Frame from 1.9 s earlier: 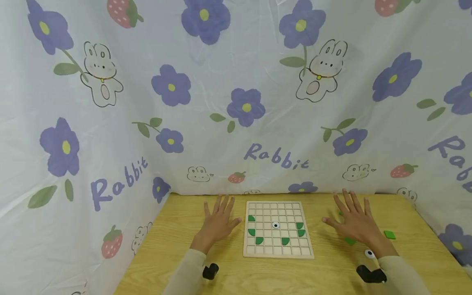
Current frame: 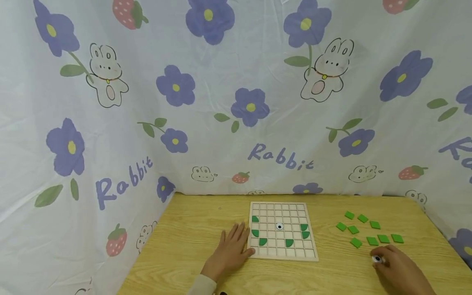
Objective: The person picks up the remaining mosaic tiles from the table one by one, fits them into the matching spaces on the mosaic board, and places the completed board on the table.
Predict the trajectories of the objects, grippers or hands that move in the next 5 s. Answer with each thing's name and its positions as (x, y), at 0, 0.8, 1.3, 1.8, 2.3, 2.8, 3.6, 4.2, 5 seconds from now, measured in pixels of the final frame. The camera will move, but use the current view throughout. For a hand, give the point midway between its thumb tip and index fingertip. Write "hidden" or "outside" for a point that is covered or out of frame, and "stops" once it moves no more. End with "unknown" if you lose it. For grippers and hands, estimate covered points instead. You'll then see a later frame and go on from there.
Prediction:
white eye tile: (377, 259) (377, 259) (377, 256) (364, 246) (350, 237) (332, 232) (310, 222) (298, 222) (289, 227)
right hand: (362, 259) (363, 259) (361, 254) (351, 244) (337, 237) (322, 233) (300, 221) (288, 220) (281, 226)

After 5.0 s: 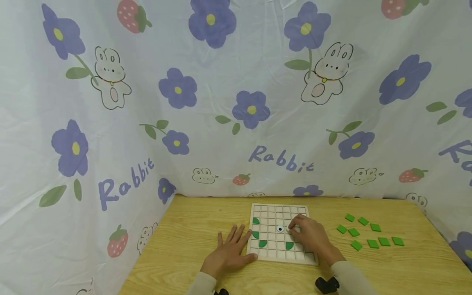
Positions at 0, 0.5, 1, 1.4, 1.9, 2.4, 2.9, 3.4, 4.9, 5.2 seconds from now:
right hand: (281, 228) (280, 230) (280, 230) (281, 229) (285, 227) (299, 224) (320, 219) (331, 214) (340, 214) (339, 217)

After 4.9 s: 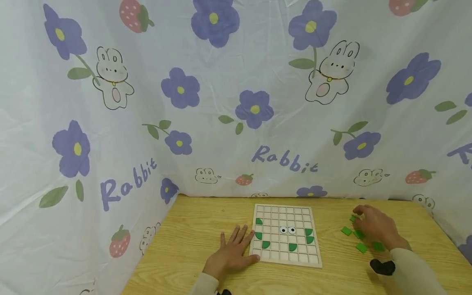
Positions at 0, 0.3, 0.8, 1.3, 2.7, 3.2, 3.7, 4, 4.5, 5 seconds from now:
light green square tile: (354, 218) (354, 218) (354, 221) (354, 222) (350, 221) (344, 218) (338, 216) (333, 214) (324, 213) (318, 213)
right hand: (345, 216) (343, 218) (344, 221) (343, 222) (337, 221) (332, 219) (327, 217) (322, 216) (314, 215) (308, 214)

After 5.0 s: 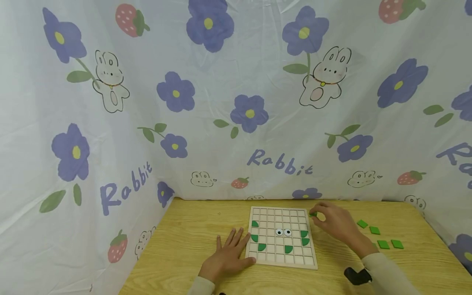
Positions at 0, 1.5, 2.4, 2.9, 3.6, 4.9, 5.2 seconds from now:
light green square tile: (313, 214) (291, 218) (275, 221) (265, 226) (258, 230) stops
right hand: (304, 215) (282, 219) (266, 223) (257, 225) (249, 230) stops

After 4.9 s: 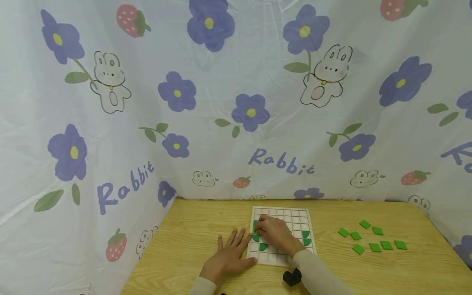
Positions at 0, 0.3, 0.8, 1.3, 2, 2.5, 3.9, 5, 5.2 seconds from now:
right hand: (248, 231) (249, 230) (249, 230) (253, 229) (272, 226) (286, 223) (319, 224) (331, 231) (331, 233)

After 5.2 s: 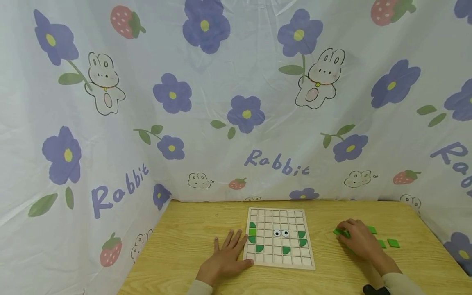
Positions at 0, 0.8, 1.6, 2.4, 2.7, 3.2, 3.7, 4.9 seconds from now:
light green square tile: (339, 233) (338, 233) (337, 233) (333, 233) (331, 232) (325, 230) (315, 226) (287, 227)
right hand: (327, 233) (326, 233) (326, 234) (323, 232) (320, 231) (315, 229) (307, 226) (279, 228)

